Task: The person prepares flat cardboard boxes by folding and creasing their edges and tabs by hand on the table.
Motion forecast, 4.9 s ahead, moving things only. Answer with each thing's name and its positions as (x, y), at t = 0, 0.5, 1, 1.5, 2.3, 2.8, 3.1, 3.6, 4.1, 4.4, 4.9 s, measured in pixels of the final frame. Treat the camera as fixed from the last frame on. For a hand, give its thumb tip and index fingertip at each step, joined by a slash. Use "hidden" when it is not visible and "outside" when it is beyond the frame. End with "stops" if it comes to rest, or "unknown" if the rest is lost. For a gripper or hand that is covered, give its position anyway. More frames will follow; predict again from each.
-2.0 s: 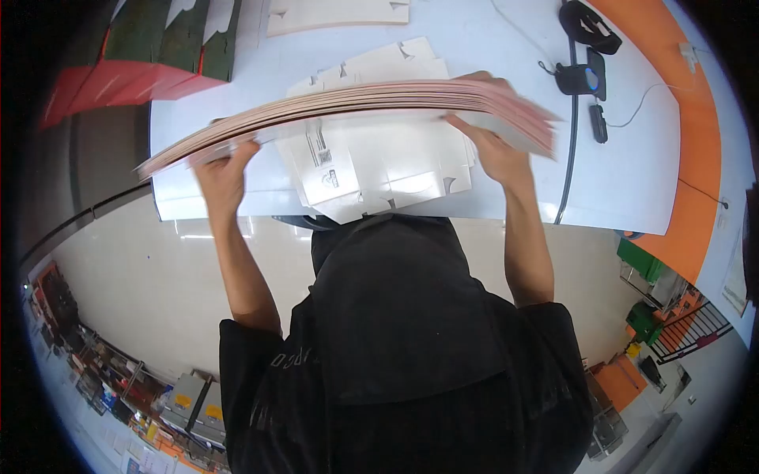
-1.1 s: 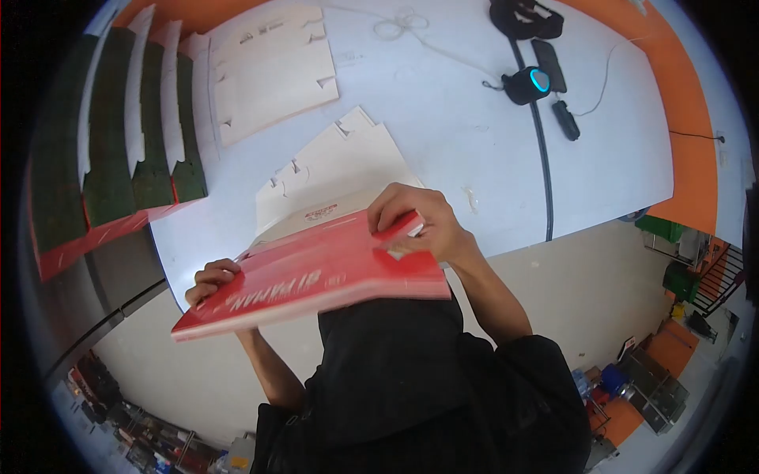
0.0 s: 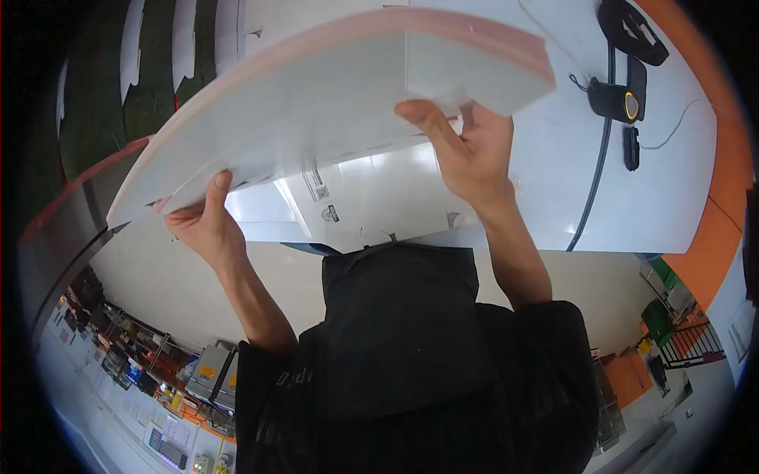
stack of red and white flat cardboard boxes: (326, 133) (325, 255) (332, 300) (334, 242) (344, 346) (337, 351) (334, 246) (331, 237) (328, 277) (326, 329) (321, 310)
left hand: (221, 175)/(189, 161) (210, 270)/(216, 243) (242, 312)/(237, 275) (256, 262)/(234, 254) (248, 385)/(233, 360) (227, 378)/(215, 343) (261, 241)/(247, 230) (273, 268)/(258, 246) (246, 252)/(239, 232) (256, 247)/(257, 231) (226, 279)/(224, 260)
right hand: (400, 118)/(431, 78) (434, 293)/(417, 267) (433, 360)/(416, 344) (376, 241)/(395, 136) (409, 399)/(376, 371) (405, 365)/(398, 318) (412, 246)/(421, 193) (408, 183)/(421, 162) (418, 292)/(428, 273) (406, 416)/(383, 393) (414, 330)/(421, 305)

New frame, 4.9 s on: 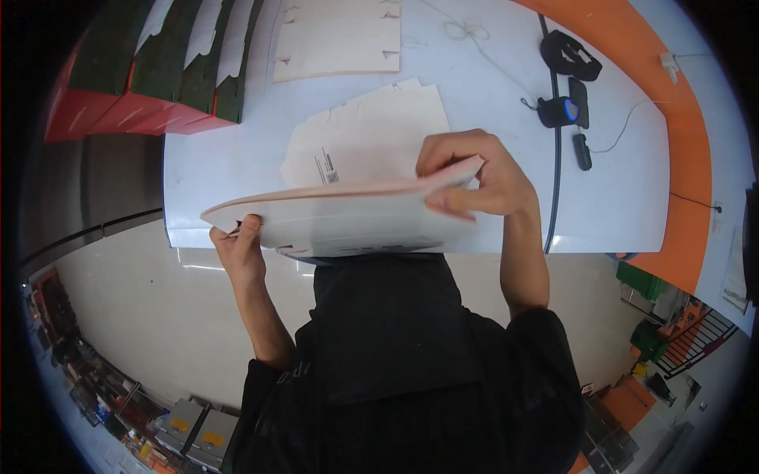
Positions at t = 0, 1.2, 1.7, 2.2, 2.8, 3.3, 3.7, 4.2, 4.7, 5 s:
stack of red and white flat cardboard boxes: (344, 223) (356, 145) (343, 141) (363, 156) (364, 163) (360, 168) (361, 180) (374, 188) (349, 186) (340, 210)
left hand: (250, 212)/(248, 204) (298, 161)/(281, 147) (282, 161)/(279, 148) (340, 196)/(326, 183) (334, 190)/(317, 180) (308, 173)/(296, 168) (304, 190)/(290, 172) (308, 195)/(301, 179) (301, 209)/(298, 195) (301, 205)/(296, 153)
right hand: (431, 204)/(434, 186) (447, 150)/(452, 111) (425, 133)/(425, 119) (427, 117)/(436, 118) (426, 119)/(442, 116) (444, 114)/(444, 101) (458, 137)/(448, 119) (479, 146)/(478, 127) (500, 177)/(605, 94) (430, 194)/(439, 143)

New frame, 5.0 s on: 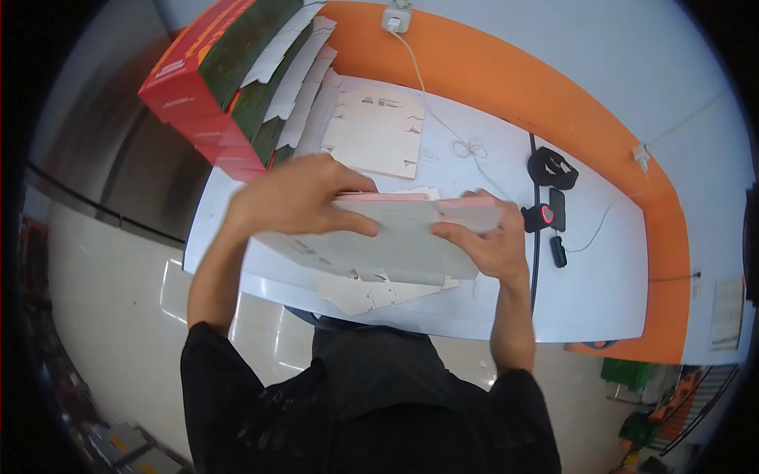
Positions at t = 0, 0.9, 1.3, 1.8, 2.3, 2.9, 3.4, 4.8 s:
stack of red and white flat cardboard boxes: (385, 237) (389, 235) (383, 237) (377, 233) (378, 231) (364, 224) (379, 237) (375, 256)
left hand: (365, 227)/(365, 201) (331, 225)/(313, 215) (332, 228)/(315, 222) (356, 200)/(333, 180) (424, 242)/(424, 218) (293, 224)/(274, 184) (341, 247)/(333, 238) (338, 261)/(318, 262)
right hand: (437, 235)/(444, 208) (437, 251)/(454, 246) (426, 257)/(441, 247) (449, 253)/(446, 216) (420, 243)/(427, 238) (405, 240)/(412, 232) (414, 253)/(419, 247) (430, 251)/(432, 239)

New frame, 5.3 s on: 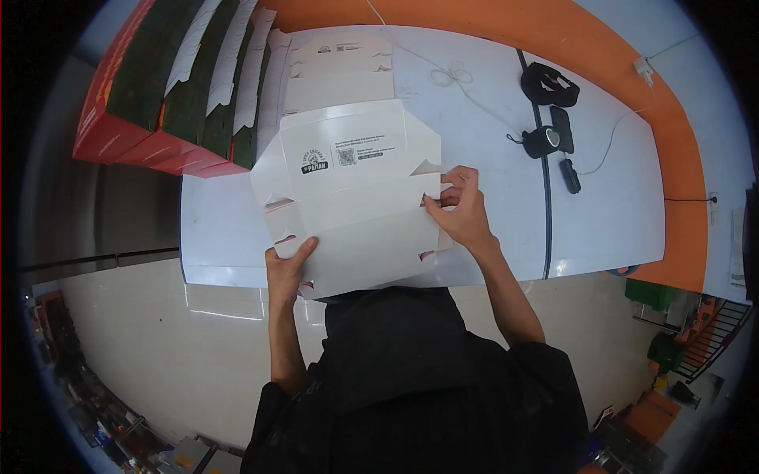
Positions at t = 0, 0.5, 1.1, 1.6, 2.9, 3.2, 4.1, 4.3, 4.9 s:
stack of red and white flat cardboard boxes: (353, 204) (371, 223) (375, 213) (369, 214) (356, 213) (383, 221) (350, 214) (358, 215) (358, 208)
left hand: (313, 238)/(305, 240) (339, 245)/(331, 239) (349, 237)/(346, 231) (350, 238)/(348, 236) (319, 234)/(319, 228) (343, 219)/(347, 208) (318, 231)/(317, 226) (334, 241)/(333, 234) (346, 242)/(341, 234)
right hand: (428, 199)/(443, 169) (422, 207)/(416, 186) (406, 183)/(411, 179) (394, 184)/(402, 183) (414, 213)/(410, 182) (410, 223)/(384, 181) (403, 203)/(398, 196) (411, 208)/(406, 190) (410, 206)/(413, 201)

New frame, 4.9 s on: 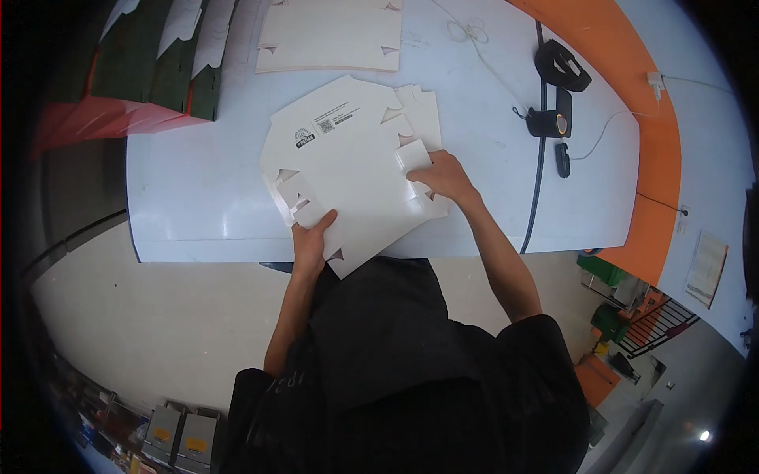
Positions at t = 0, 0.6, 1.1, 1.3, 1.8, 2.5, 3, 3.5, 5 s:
stack of red and white flat cardboard boxes: (350, 172) (349, 174) (345, 174) (343, 175) (343, 173) (345, 172) (345, 169) (349, 164) (392, 184)
left hand: (334, 213)/(326, 200) (332, 209)/(323, 201) (330, 209)/(323, 199) (331, 209)/(321, 198) (329, 209)/(320, 200) (330, 208)/(321, 202) (331, 207)/(320, 201) (330, 205)/(321, 198) (354, 223)/(346, 180)
right hand: (413, 177)/(414, 169) (392, 188)/(401, 185) (381, 193)/(394, 189) (397, 187)/(407, 178) (406, 180)/(404, 179) (427, 169)/(408, 162) (423, 192)/(408, 187) (421, 170)/(409, 160) (405, 246)/(370, 210)

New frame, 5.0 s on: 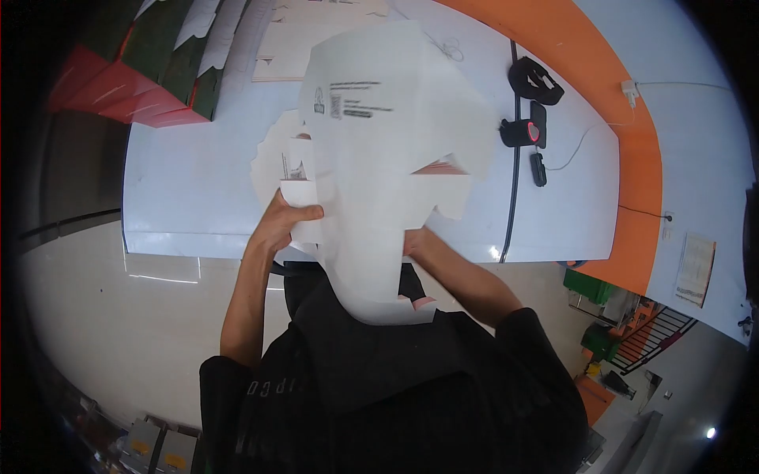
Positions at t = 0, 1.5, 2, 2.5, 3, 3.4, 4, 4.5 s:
stack of red and white flat cardboard boxes: (362, 178) (346, 186) (330, 188) (335, 176) (336, 186) (337, 189) (337, 189) (330, 182)
left hand: (324, 213)/(320, 176) (295, 234)/(279, 200) (289, 229)/(273, 201) (333, 224)/(317, 208) (330, 221)/(322, 209) (317, 217)/(315, 207) (309, 227)/(320, 218) (314, 226)/(320, 220)
right hand: (372, 234)/(341, 203) (417, 270)/(391, 229) (406, 259)/(384, 233) (400, 185)/(402, 180) (371, 202)/(378, 200) (413, 208)/(427, 184) (408, 214)/(414, 201) (388, 224)/(393, 215)

